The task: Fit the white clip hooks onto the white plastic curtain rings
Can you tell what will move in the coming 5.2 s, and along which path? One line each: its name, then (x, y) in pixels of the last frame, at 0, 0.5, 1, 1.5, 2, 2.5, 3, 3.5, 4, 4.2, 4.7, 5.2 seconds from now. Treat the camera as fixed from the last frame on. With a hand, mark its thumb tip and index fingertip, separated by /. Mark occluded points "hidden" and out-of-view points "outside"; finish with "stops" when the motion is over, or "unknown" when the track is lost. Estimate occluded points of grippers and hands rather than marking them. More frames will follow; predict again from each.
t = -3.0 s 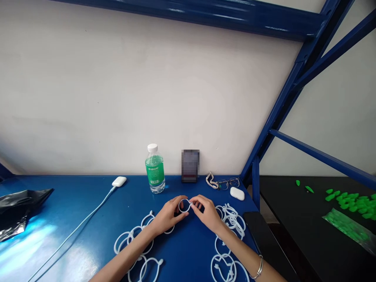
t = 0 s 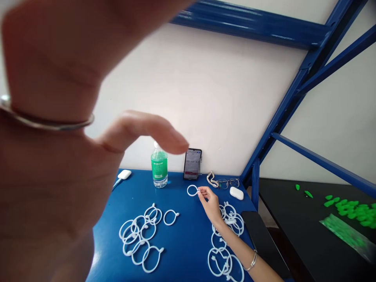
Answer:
white plastic curtain ring: (192, 190) (201, 153) (208, 142) (208, 144) (213, 143) (211, 145) (210, 148) (211, 153) (209, 155) (209, 156) (210, 157) (209, 150)
right hand: (198, 190)/(198, 190) (206, 153)/(205, 151) (213, 136)/(212, 136) (212, 140)/(208, 136) (215, 140)/(213, 137) (214, 139)/(211, 138) (214, 141)/(213, 143) (218, 141)/(211, 140) (214, 144)/(210, 146) (213, 146)/(210, 148) (215, 144)/(211, 145) (212, 144)/(209, 151)

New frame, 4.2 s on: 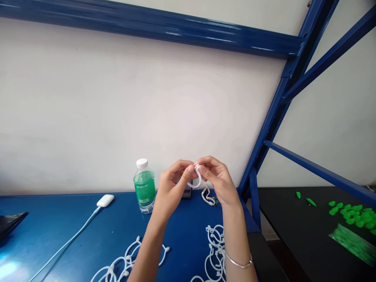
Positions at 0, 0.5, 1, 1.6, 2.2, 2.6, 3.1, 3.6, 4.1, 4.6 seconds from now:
white plastic curtain ring: (194, 178) (196, 179) (194, 170) (197, 173) (197, 174) (197, 175) (197, 174) (196, 170) (197, 163) (195, 162)
left hand: (195, 166)/(198, 171) (197, 165)/(196, 171) (193, 164)/(192, 166) (196, 166)/(195, 178) (199, 168)/(193, 184) (200, 169)/(192, 186) (199, 169)/(191, 186) (196, 163)/(195, 175) (196, 168)/(193, 173) (186, 166)/(190, 174)
right hand: (198, 165)/(196, 168) (200, 163)/(196, 164) (197, 162)/(195, 171) (201, 163)/(200, 176) (199, 167)/(202, 177) (198, 169)/(203, 180) (197, 170)/(202, 179) (198, 162)/(201, 174) (193, 166)/(192, 172) (196, 171)/(194, 157)

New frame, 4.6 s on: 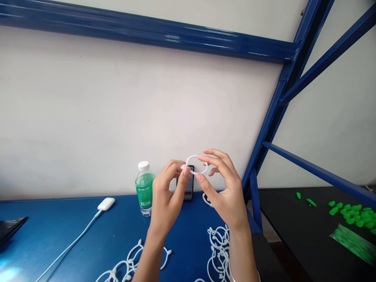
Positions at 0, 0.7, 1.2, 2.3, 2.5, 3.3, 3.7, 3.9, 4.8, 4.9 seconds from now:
left hand: (189, 168)/(193, 176) (192, 170)/(196, 171) (193, 170)/(198, 171) (190, 170)/(193, 164) stops
right hand: (198, 173)/(196, 160) (192, 174)/(193, 152) (195, 168)/(200, 152) (192, 171)/(194, 156) (192, 171)/(194, 156) (191, 171)/(193, 154) (195, 170)/(195, 151) (194, 170)/(195, 154) stops

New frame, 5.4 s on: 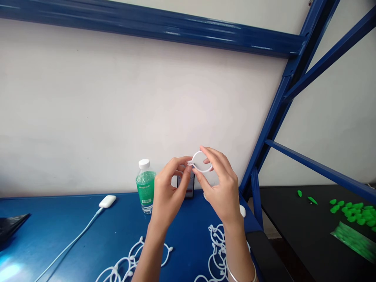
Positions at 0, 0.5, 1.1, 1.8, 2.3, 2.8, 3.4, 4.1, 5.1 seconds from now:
left hand: (191, 167)/(194, 161) (190, 167)/(197, 160) (192, 168)/(198, 162) (194, 167)/(198, 164) (194, 168)/(196, 171) (193, 168)/(194, 175) (194, 169)/(194, 177) (195, 171)/(195, 179) (196, 172)/(195, 182)
right hand: (199, 167)/(198, 147) (193, 172)/(196, 147) (195, 170)/(197, 152) (196, 167)/(202, 152) (197, 166)/(199, 151) (199, 162)/(197, 150) (202, 162)/(197, 150) stops

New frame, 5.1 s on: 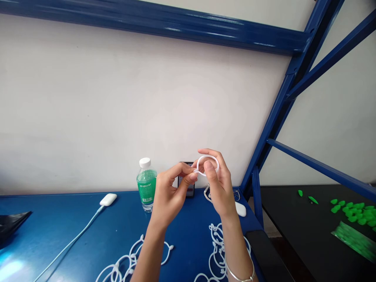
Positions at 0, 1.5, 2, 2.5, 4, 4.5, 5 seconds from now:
white plastic curtain ring: (208, 165) (208, 167) (205, 168) (205, 168) (202, 165) stops
left hand: (197, 171)/(196, 181) (195, 167)/(195, 181) (196, 166)/(196, 187) (198, 169)/(196, 190) (197, 168)/(200, 178) (193, 165)/(200, 170) (195, 167)/(194, 168)

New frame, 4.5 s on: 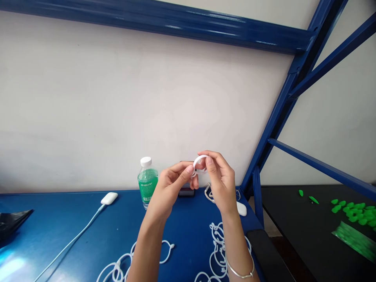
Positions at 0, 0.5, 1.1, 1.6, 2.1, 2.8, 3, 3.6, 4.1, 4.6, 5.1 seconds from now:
white plastic curtain ring: (201, 164) (202, 165) (203, 165) (204, 166) (207, 170) (211, 177) (214, 180) (217, 178) (221, 170) (219, 172) (217, 169)
left hand: (195, 165)/(202, 169) (197, 166)/(196, 168) (197, 166)/(195, 166) (194, 165)/(197, 166) (197, 171)/(199, 168) (198, 175)/(198, 182) (199, 174)/(198, 185) (201, 171)/(198, 185) (208, 171)/(203, 186) (205, 171)/(199, 188) (204, 166)/(196, 185)
right hand: (208, 157)/(197, 155) (209, 159)/(200, 158) (202, 173)/(195, 153) (200, 175)/(197, 153) (201, 174)/(198, 158) (199, 178)/(195, 170) (201, 175)/(197, 179) (209, 168)/(205, 163) (215, 162)/(212, 158) (215, 163)/(209, 160) (210, 163)/(208, 161)

